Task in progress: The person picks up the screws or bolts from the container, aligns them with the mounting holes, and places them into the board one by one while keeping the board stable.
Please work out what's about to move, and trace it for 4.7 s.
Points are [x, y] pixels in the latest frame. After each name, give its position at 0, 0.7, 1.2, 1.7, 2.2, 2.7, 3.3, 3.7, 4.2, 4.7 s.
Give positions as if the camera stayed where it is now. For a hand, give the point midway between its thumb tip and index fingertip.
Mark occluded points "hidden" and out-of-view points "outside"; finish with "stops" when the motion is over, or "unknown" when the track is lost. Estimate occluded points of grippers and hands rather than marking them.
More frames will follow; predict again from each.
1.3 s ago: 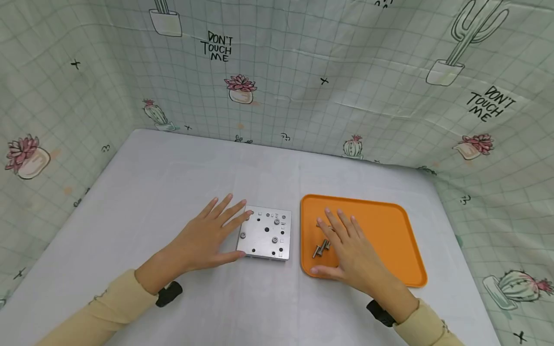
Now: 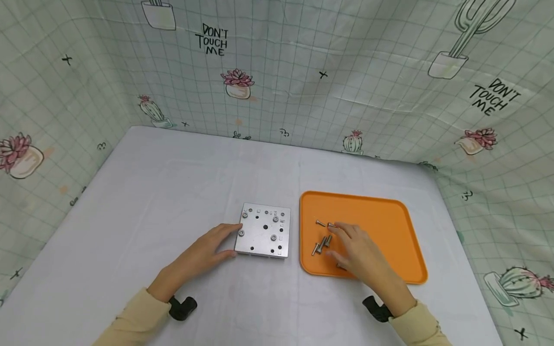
large silver socket-head bolt: [321, 246] [319, 248] [318, 249] [319, 250] [319, 250] [321, 245] [321, 236] [312, 227] [298, 218] [288, 212]
right hand: [329, 239] [323, 250] [321, 251] [320, 250] [320, 251] [323, 244] [322, 236] [314, 227] [300, 217] [291, 209]

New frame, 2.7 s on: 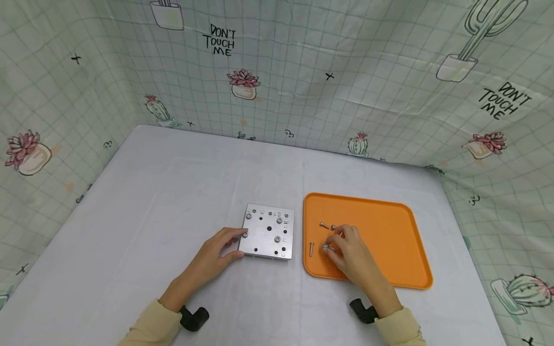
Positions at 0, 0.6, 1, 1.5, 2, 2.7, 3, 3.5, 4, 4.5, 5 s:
large silver socket-head bolt: [325, 247] [325, 238] [316, 229] [302, 220] [292, 213] [291, 212] [289, 212] [289, 212] stops
right hand: [327, 246] [326, 239] [318, 229] [304, 218] [295, 211] [294, 209] [291, 209] [291, 210] [290, 211] stops

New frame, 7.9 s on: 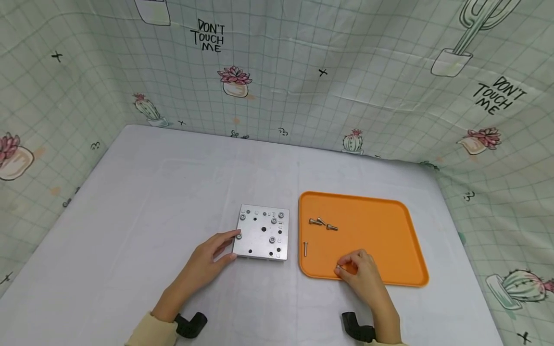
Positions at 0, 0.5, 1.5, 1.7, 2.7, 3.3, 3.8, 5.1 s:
slim silver screw: [338, 267] [338, 268] [317, 246] [302, 238] [281, 228] [281, 230] stops
right hand: [338, 267] [339, 266] [317, 245] [304, 237] [283, 226] [283, 229] [283, 231] [327, 217]

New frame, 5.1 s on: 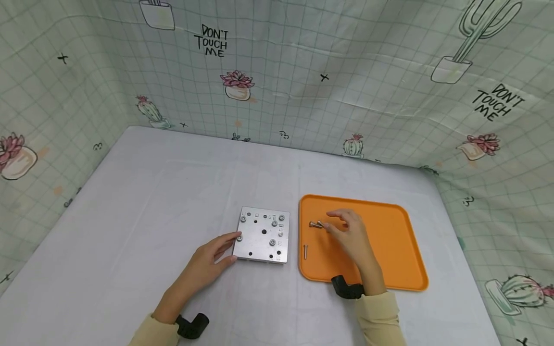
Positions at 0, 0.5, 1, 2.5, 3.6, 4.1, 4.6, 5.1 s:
silver socket-head bolt: [332, 230] [332, 230] [332, 231] [330, 232] [323, 233] [301, 241] [287, 248] [283, 251]
right hand: [327, 219] [331, 226] [332, 228] [333, 232] [324, 233] [303, 243] [290, 249] [286, 253]

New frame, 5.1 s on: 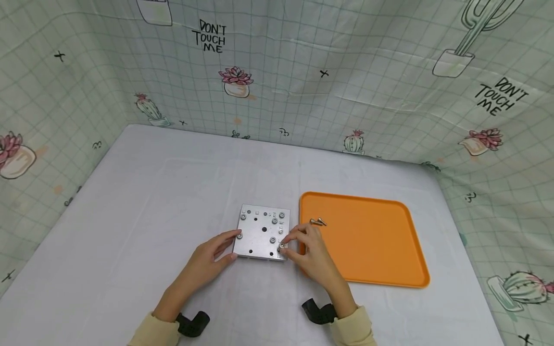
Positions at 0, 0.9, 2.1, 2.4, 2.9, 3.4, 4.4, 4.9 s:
right hand: [284, 248] [284, 249] [313, 239] [311, 243] [310, 244] [311, 246] [313, 245] [311, 239]

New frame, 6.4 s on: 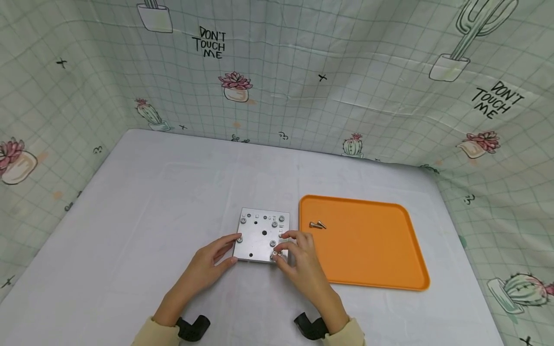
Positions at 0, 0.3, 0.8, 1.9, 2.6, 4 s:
small thin silver screw: [322, 225] [322, 225] [322, 225] hidden [320, 225] [301, 224]
right hand: [276, 255] [275, 256] [274, 258] [312, 229] [314, 227] [303, 223]

